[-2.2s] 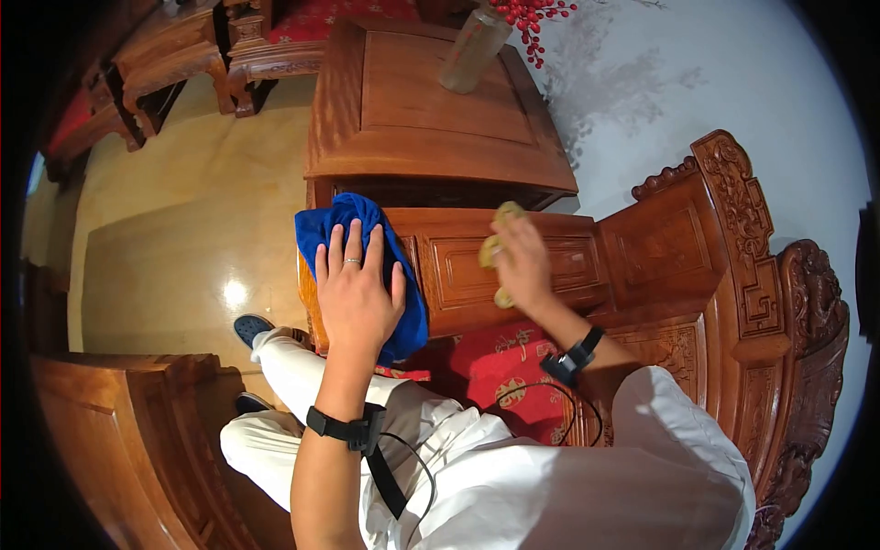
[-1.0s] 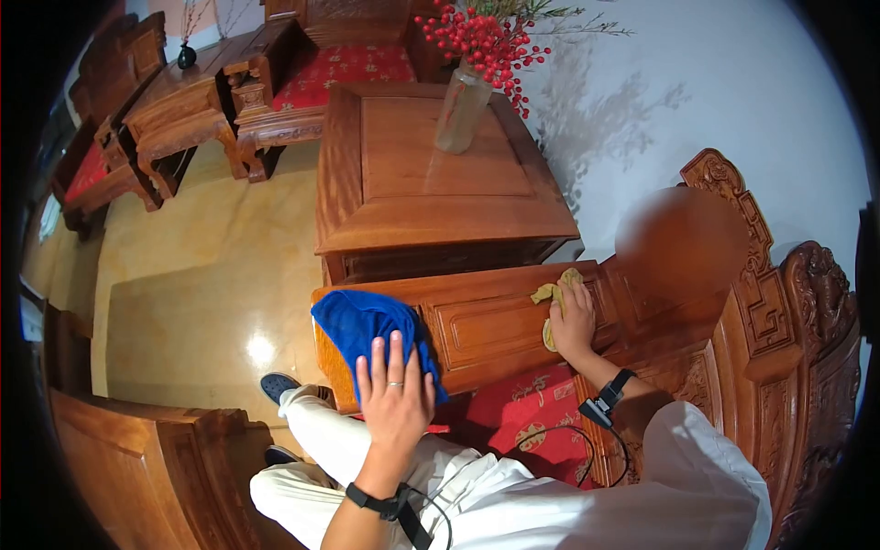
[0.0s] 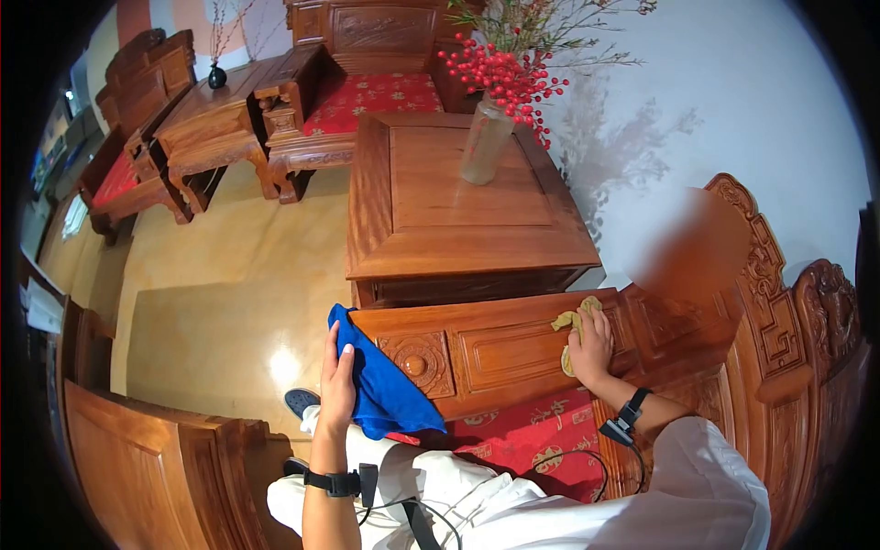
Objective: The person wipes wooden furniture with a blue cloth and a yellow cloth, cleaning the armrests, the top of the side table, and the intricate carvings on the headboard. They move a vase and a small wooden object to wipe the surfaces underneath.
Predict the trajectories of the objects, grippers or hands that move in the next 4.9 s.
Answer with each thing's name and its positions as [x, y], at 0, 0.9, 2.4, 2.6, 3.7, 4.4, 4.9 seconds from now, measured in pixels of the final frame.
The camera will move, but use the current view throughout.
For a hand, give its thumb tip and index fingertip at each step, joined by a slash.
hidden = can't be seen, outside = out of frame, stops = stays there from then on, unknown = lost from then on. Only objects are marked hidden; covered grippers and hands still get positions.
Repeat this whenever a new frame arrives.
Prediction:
blue cloth: [377, 385] [371, 385] [372, 389] [369, 382] [323, 344] [339, 346] [343, 348]
yellow cloth: [577, 327] [472, 342] [423, 345] stops
left hand: [348, 347]/[341, 323] [342, 336]/[346, 320] [384, 375]/[364, 353] [378, 360]/[359, 345] [322, 339]/[338, 328] [334, 321]/[370, 328] [368, 357]/[355, 325]
right hand: [573, 333]/[581, 311] [464, 358]/[462, 323] [414, 357]/[416, 325] stops

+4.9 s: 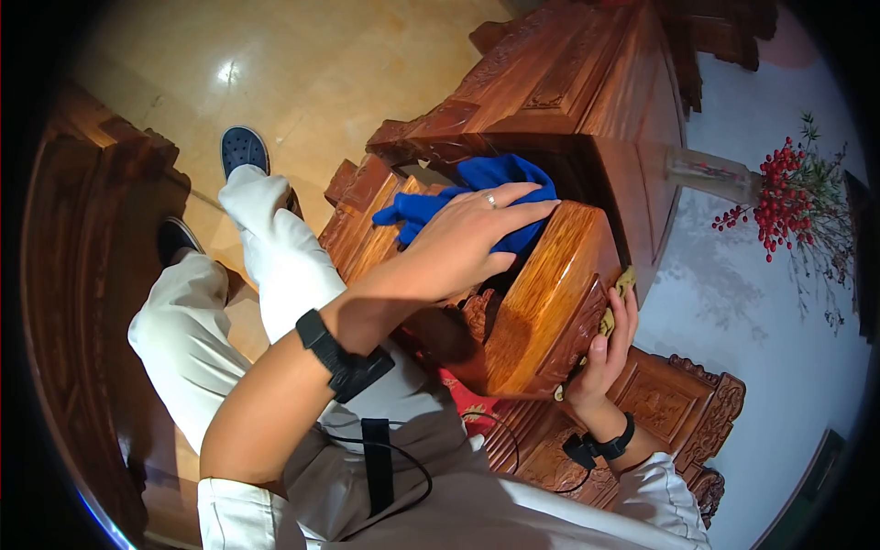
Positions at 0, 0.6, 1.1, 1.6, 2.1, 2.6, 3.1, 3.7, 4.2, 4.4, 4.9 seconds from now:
blue cloth: [481, 199] [486, 206] [478, 203] [446, 194] [491, 123] [362, 103] [469, 207] [468, 211] [472, 210] [462, 209] [444, 197]
left hand: [514, 255]/[550, 205] [534, 240]/[555, 203] [508, 256]/[545, 200] [526, 228]/[550, 198] [469, 113]/[492, 52] [383, 63]/[416, 35] [524, 222]/[536, 213] [493, 255]/[495, 236] [505, 241]/[537, 214] [512, 244]/[542, 217] [508, 221]/[514, 200]

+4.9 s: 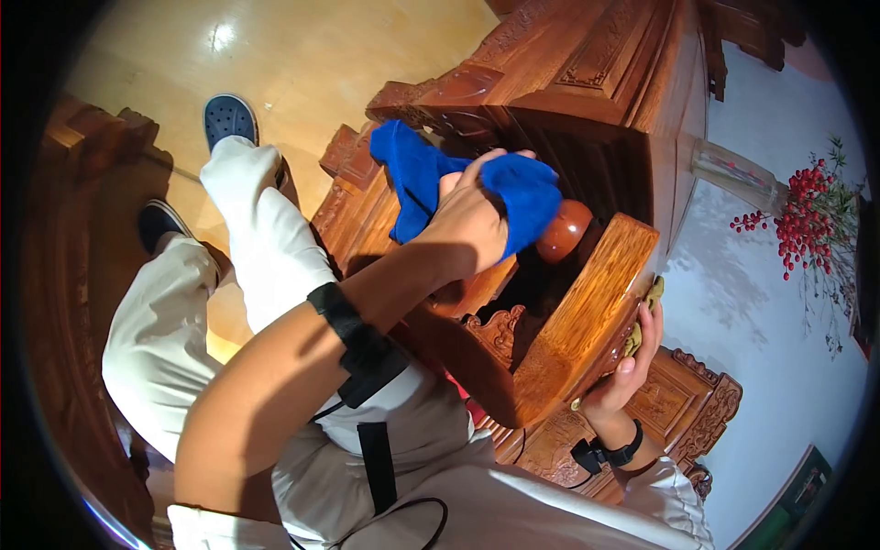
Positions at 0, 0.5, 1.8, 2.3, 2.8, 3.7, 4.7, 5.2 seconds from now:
blue cloth: [465, 184] [422, 182] [446, 202] [516, 199] [562, 308] [568, 342] [600, 384] [626, 434]
yellow cloth: [638, 330] [639, 331] [650, 326] [656, 319] [645, 332] [636, 342] [622, 338] [620, 336]
left hand: [539, 219]/[547, 193] [470, 205]/[462, 210] [503, 190]/[481, 201] [573, 186]/[556, 173] [573, 343]/[569, 267] [587, 387]/[611, 359] [612, 387]/[649, 355] [628, 425]/[655, 425]
right hand: [631, 360]/[643, 303] [632, 358]/[644, 303] [618, 353]/[644, 308] [617, 354]/[646, 310] [612, 348]/[647, 311] [631, 340]/[657, 310] [631, 333]/[656, 315] [632, 332]/[651, 315]

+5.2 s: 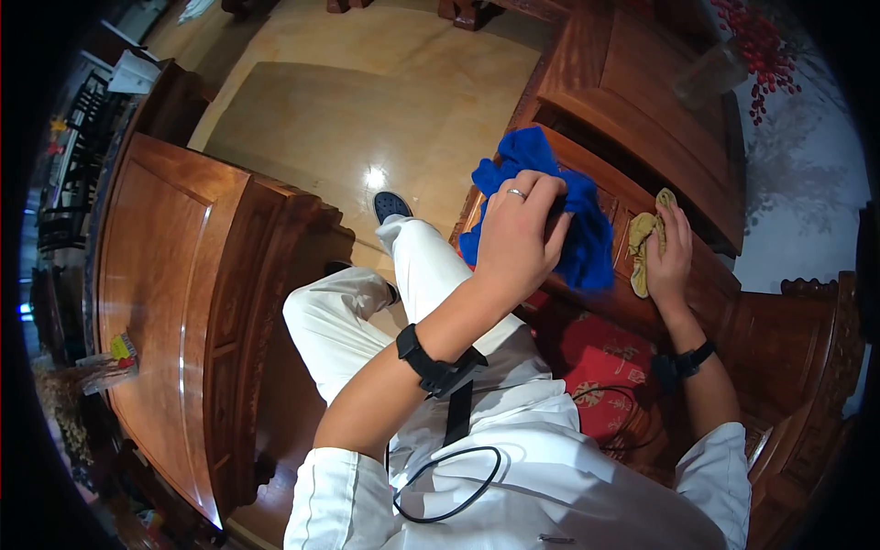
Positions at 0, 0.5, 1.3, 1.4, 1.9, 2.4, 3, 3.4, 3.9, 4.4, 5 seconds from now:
blue cloth: [547, 213] [420, 210] [448, 123] [430, 111] [435, 67] [532, 40] [602, 31] [602, 31] [603, 17] stops
yellow cloth: [646, 239] [637, 229] [629, 197] [636, 200] [636, 191] [619, 190] [638, 153] [654, 127] [664, 96] [653, 127] [690, 154]
left hand: [561, 216]/[560, 194] [381, 173]/[386, 165] [451, 121]/[453, 130] [439, 107]/[441, 116] [439, 79]/[431, 73] [529, 43]/[522, 41] [617, 21]/[615, 12] [606, 39]/[617, 33] [616, 21]/[625, 14] stops
right hand: [656, 232]/[661, 207] [661, 208]/[662, 199] [631, 204]/[639, 188] [635, 203]/[647, 191] [627, 202]/[637, 191] [625, 200]/[629, 192] [641, 166]/[644, 144] [645, 126]/[668, 136] [656, 93]/[674, 98] [654, 137]/[679, 132] [694, 164]/[706, 154]

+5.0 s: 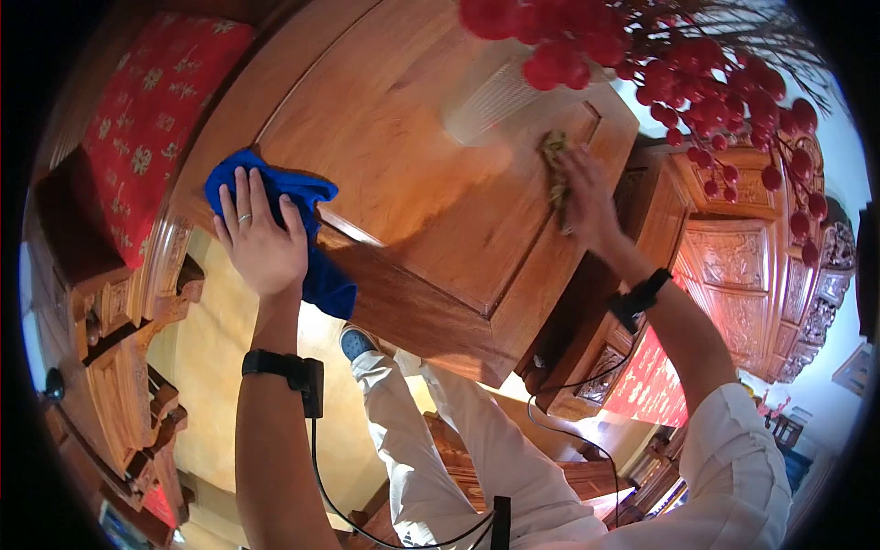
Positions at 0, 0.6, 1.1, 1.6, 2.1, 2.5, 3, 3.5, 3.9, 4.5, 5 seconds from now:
blue cloth: [282, 220] [280, 217] [285, 221] [285, 222] [286, 222] [287, 221] [284, 221] [279, 215] [246, 178] [234, 165] [234, 157]
yellow cloth: [557, 176] [546, 191] [550, 243] [530, 253] [485, 316] [472, 308] [477, 312] [401, 266] [417, 199] [410, 148] [401, 119]
left hand: [277, 197]/[250, 169] [276, 195]/[249, 167] [275, 194]/[250, 168] [275, 195]/[250, 167] [276, 195]/[250, 168] [278, 195]/[252, 168] [282, 199]/[257, 171] [290, 191]/[257, 159] [266, 150]/[252, 108] [250, 147]/[243, 109] [250, 152]/[245, 112]
right hand: [573, 184]/[566, 150] [538, 212]/[554, 174] [552, 267]/[545, 240] [544, 281]/[526, 258] [495, 338]/[480, 316] [486, 328]/[474, 291] [483, 342]/[470, 306] [390, 300]/[381, 249] [402, 217]/[431, 173] [383, 131]/[436, 115] [382, 97]/[434, 87]

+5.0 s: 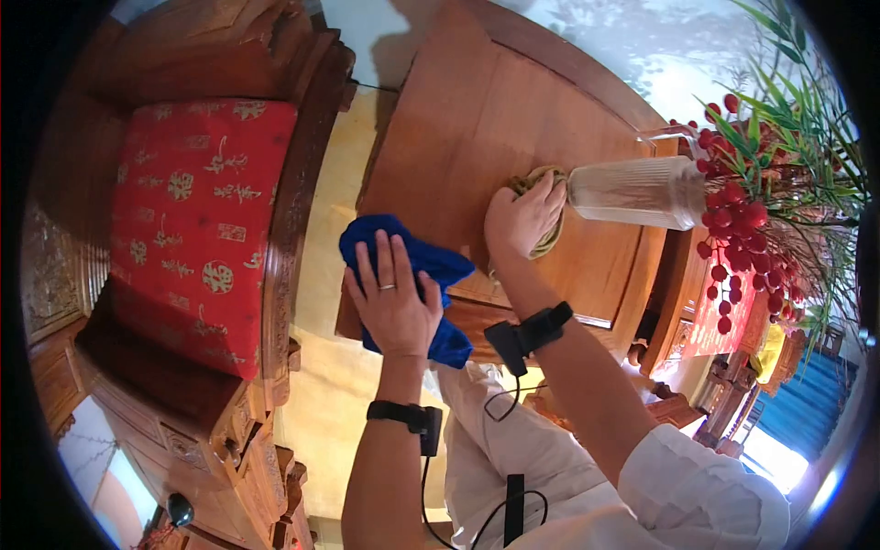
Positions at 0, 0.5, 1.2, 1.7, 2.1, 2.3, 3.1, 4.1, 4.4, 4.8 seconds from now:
blue cloth: [404, 283] [399, 280] [395, 279] [384, 276] [354, 307] [352, 295] [385, 266] stops
yellow cloth: [533, 209] [512, 152] [466, 237] [575, 285] [463, 215] [451, 251] [582, 340] [561, 334] [485, 326] [628, 347]
left hand: [416, 273]/[395, 237] [420, 275]/[397, 239] [413, 280]/[399, 241] [390, 272]/[393, 230] [332, 297]/[346, 261] [323, 278]/[332, 241] [386, 252]/[399, 218] [381, 253]/[398, 219] stops
right hand: [512, 190]/[550, 172] [490, 128]/[520, 110] [465, 262]/[446, 231] [560, 295]/[583, 271] [445, 233]/[453, 192] [441, 271]/[435, 234] [586, 349]/[584, 327] [544, 346]/[557, 315] [484, 355]/[485, 320] [621, 352]/[636, 340]

